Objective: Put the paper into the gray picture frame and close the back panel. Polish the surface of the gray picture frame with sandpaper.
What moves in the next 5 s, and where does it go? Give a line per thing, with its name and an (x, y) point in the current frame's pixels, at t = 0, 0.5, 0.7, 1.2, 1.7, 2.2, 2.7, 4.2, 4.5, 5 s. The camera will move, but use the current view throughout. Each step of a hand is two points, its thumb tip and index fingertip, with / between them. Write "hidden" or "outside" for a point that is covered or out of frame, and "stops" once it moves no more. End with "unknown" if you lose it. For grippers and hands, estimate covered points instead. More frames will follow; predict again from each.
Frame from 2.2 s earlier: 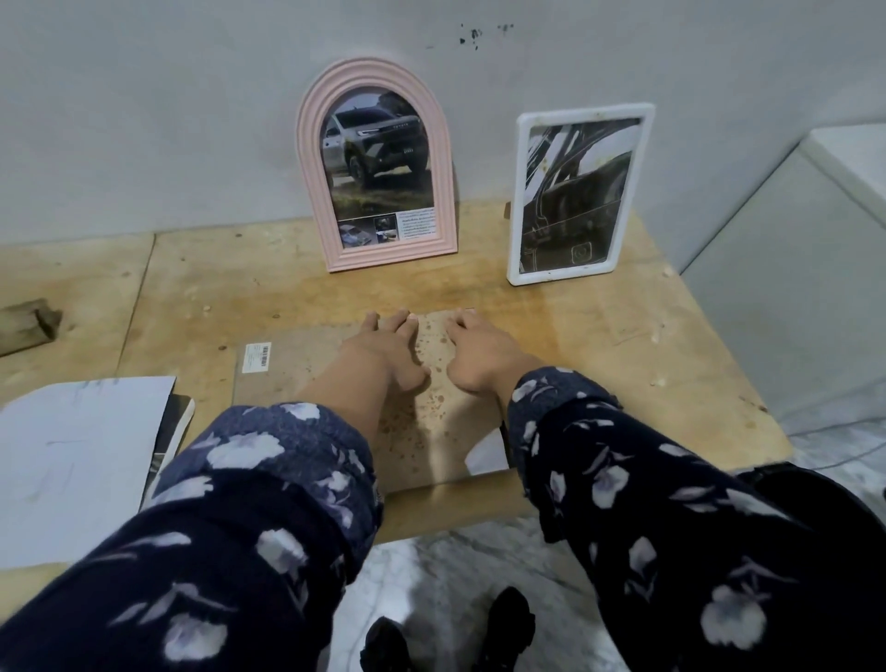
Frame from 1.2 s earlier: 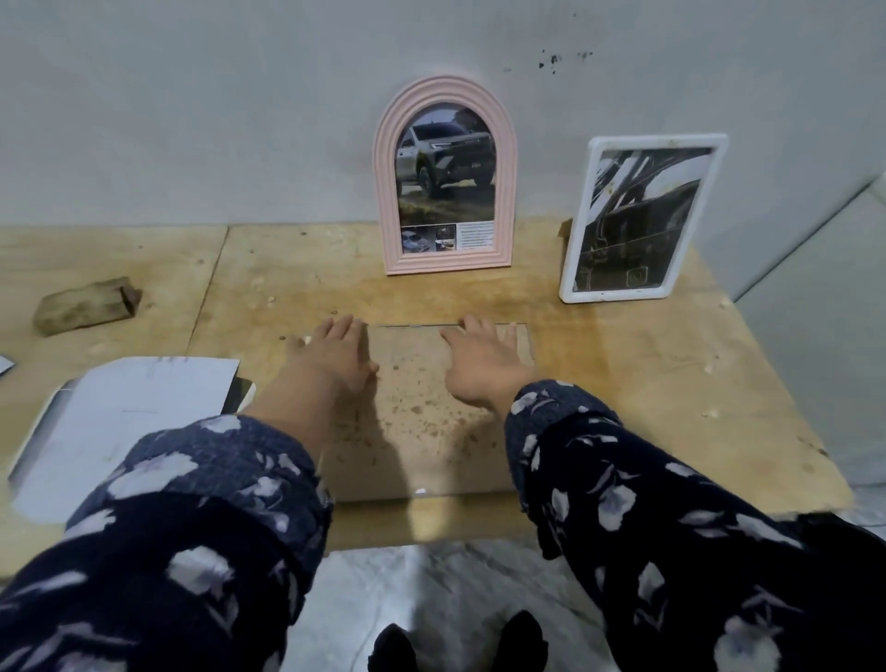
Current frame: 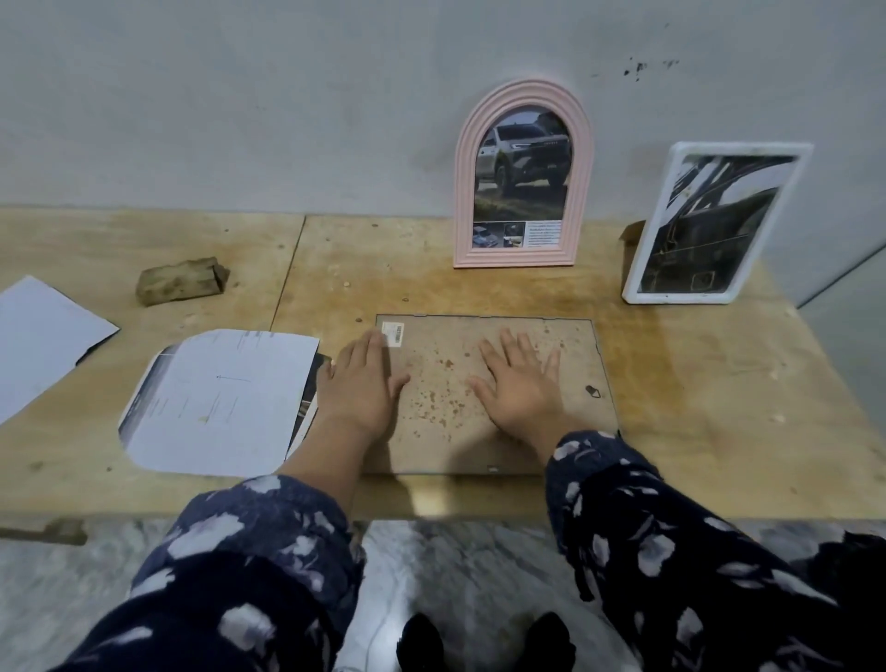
gray picture frame: (486, 392) (492, 397) (492, 396) (501, 385) (481, 369) (472, 364) (460, 355) (457, 344) stops
folded brown sandpaper: (181, 281) (181, 281) (181, 281) (181, 281) (181, 281) (181, 281) (181, 281) (193, 272) (287, 243) (351, 307)
left hand: (406, 365)/(374, 321) (388, 416)/(359, 398) (382, 417)/(354, 407) (321, 372)/(360, 384) (300, 279)/(348, 332) (375, 293)/(361, 317) (368, 297)/(344, 312) (158, 318)/(132, 310) (211, 306)/(180, 280) (360, 415)/(321, 323)
right hand: (471, 373)/(484, 332) (567, 422)/(607, 390) (580, 420)/(628, 402) (693, 373)/(653, 397) (698, 265)/(647, 272) (599, 283)/(593, 293) (540, 269)/(553, 268) (174, 279)/(180, 271) (273, 247)/(271, 224) (356, 315)/(339, 286)

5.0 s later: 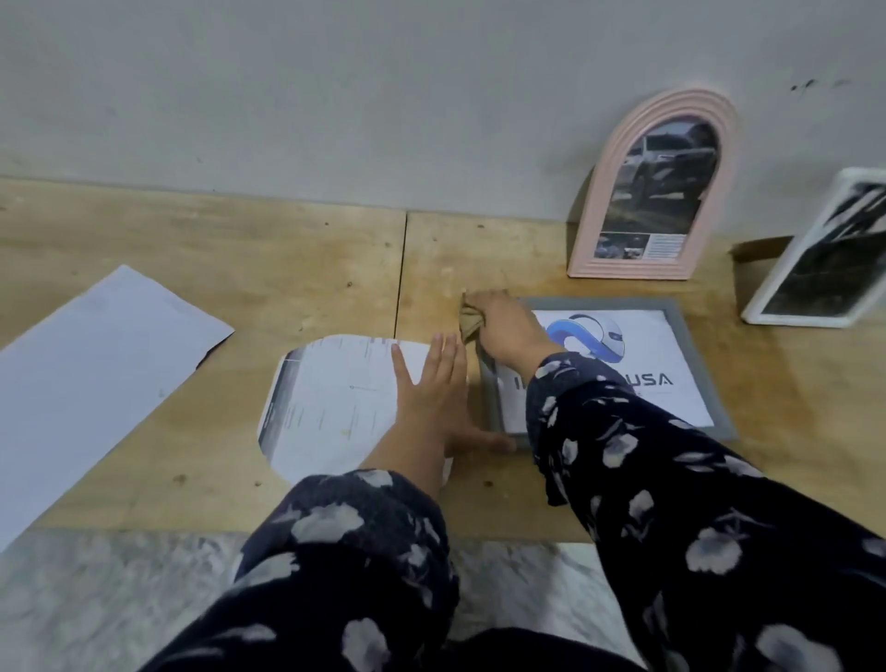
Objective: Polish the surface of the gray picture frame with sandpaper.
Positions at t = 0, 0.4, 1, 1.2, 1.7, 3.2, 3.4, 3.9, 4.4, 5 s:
folded brown sandpaper: (471, 317) (485, 364) (512, 444) (553, 391) (536, 321) (546, 303) (538, 332) (552, 400) (591, 294) (576, 374)
left hand: (514, 437)/(457, 337) (524, 443)/(441, 349) (504, 437)/(461, 362) (516, 438)/(478, 367) (539, 432)/(475, 369) (543, 424)/(487, 361) stops
right hand: (489, 329)/(465, 297) (513, 374)/(478, 353) (536, 444)/(515, 432) (572, 405)/(545, 388) (556, 327)/(527, 308) (570, 304)/(543, 295) (562, 345)/(539, 321) (569, 402)/(545, 390) (617, 295)/(586, 296) (604, 380)/(573, 369)

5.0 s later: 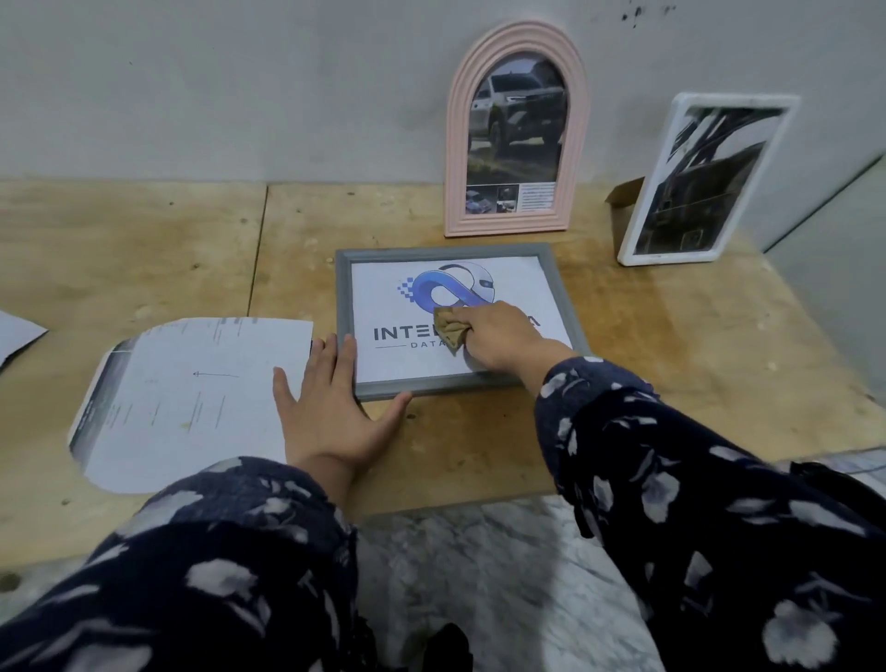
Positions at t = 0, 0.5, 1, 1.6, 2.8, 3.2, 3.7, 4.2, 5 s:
folded brown sandpaper: (450, 328) (487, 346) (473, 278) (490, 343) (523, 344) (528, 344) (533, 348) (553, 248) (561, 325)
left hand: (404, 384)/(343, 328) (406, 381)/(346, 326) (405, 381)/(345, 326) (404, 383)/(343, 330) (405, 385)/(345, 335) (448, 385)/(377, 321) (555, 371)/(487, 315) stops
right hand: (475, 330)/(448, 325) (500, 328)/(493, 344) (495, 303)/(475, 259) (515, 344)/(487, 335) (540, 341)/(522, 344) (552, 336)/(525, 337) (555, 345)/(525, 349) (573, 251)/(544, 248) (582, 328)/(557, 319)

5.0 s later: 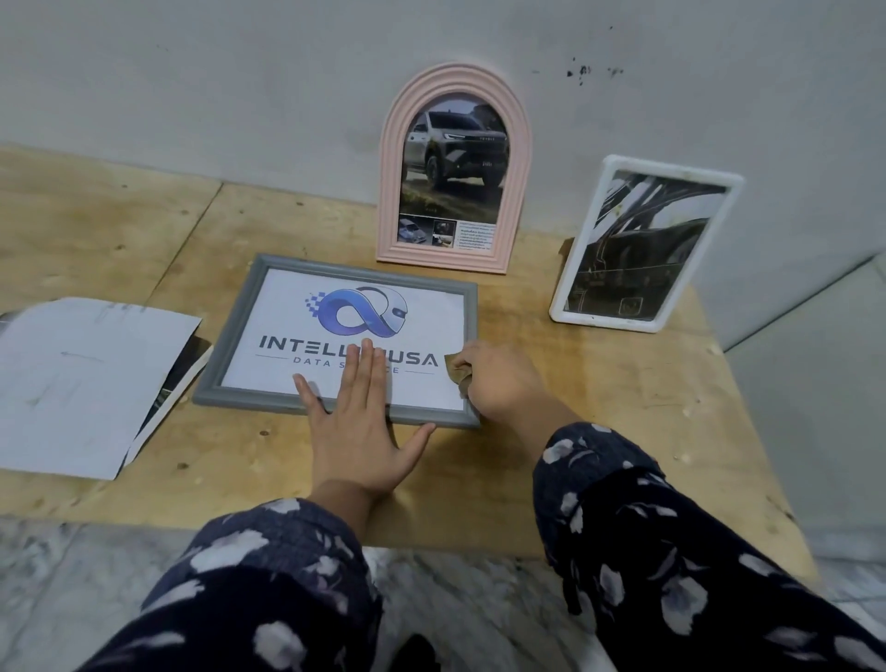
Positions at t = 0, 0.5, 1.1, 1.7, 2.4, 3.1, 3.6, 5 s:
folded brown sandpaper: (458, 370) (460, 424) (439, 429) (388, 418) (242, 408) (342, 407) (301, 420) (235, 378)
left hand: (430, 415)/(371, 350) (432, 415)/(370, 343) (262, 414)/(204, 352) (216, 401)/(201, 354) (176, 378)/(195, 354) (205, 371)/(205, 349) stops
right hand: (477, 377)/(459, 363) (477, 428)/(457, 406) (461, 442)/(452, 405) (409, 418)/(397, 410) (260, 404)/(247, 395) (355, 421)/(344, 403) (313, 422)/(296, 411) (249, 393)/(238, 376)

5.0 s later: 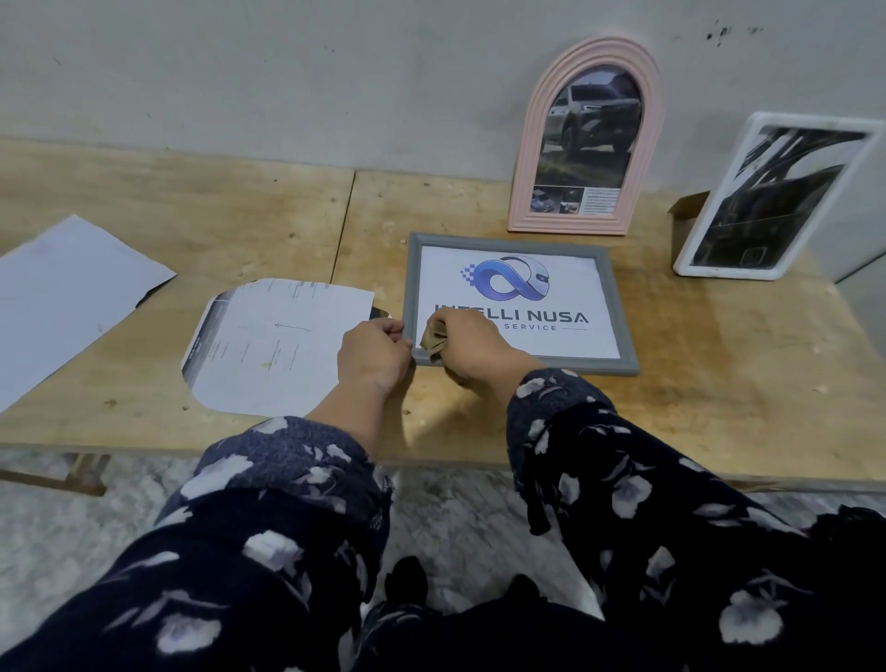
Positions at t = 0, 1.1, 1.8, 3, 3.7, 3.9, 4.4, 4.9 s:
folded brown sandpaper: (433, 338) (465, 354) (527, 349) (450, 360) (496, 351) (507, 351) (526, 350) (615, 353)
left hand: (403, 336)/(396, 321) (399, 337)/(395, 318) (406, 337)/(400, 323) (402, 343)/(404, 325) (401, 340)/(407, 327) (402, 339)/(407, 327) (402, 338)/(401, 323) (424, 342)/(400, 318)
right hand: (449, 349)/(432, 337) (479, 341)/(459, 349) (542, 349)/(526, 353) (464, 358)/(452, 352) (507, 362)/(494, 364) (519, 360)/(505, 355) (540, 350)/(510, 342) (630, 318)/(616, 325)

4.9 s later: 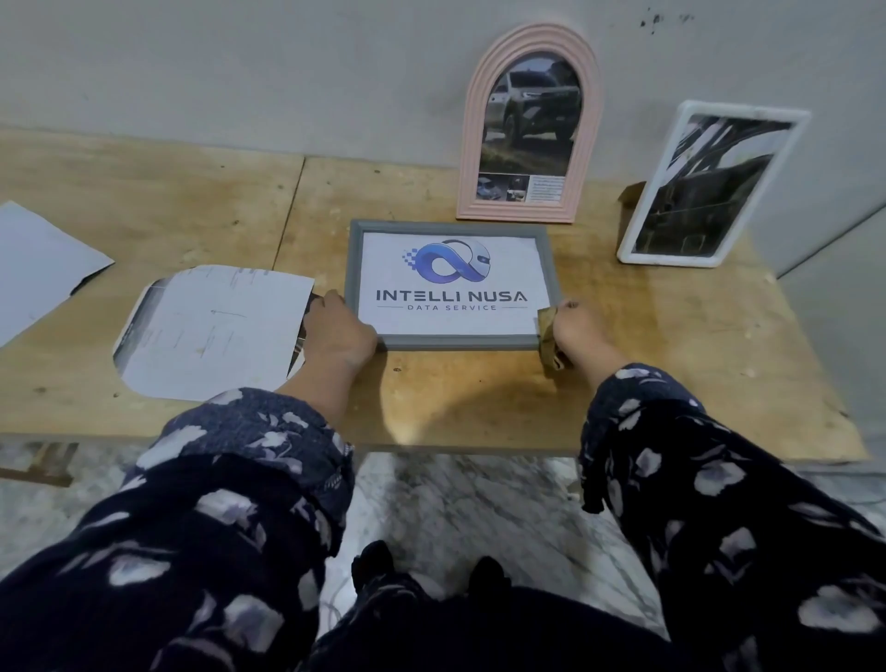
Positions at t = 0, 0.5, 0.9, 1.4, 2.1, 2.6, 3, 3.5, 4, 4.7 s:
gray picture frame: (453, 283) (461, 325) (470, 350) (457, 351) (444, 356) (431, 364) (425, 365) (452, 360) stops
folded brown sandpaper: (550, 339) (571, 377) (590, 373) (470, 271) (372, 290) (371, 295) (369, 295) (412, 304) (462, 309) (536, 285)
left hand: (363, 329)/(341, 305) (367, 352)/(334, 339) (367, 378)/(335, 356) (356, 322)/(339, 307) (366, 302)/(357, 297) (366, 298)/(356, 298) stops
right hand: (562, 305)/(553, 312) (593, 346)/(580, 352) (602, 354)/(592, 360) (473, 270)/(457, 275) (359, 257)/(372, 285) (373, 265)/(366, 279) (383, 268)/(375, 275) (434, 279)/(417, 285) (477, 301)/(465, 291) (559, 298)/(536, 289)

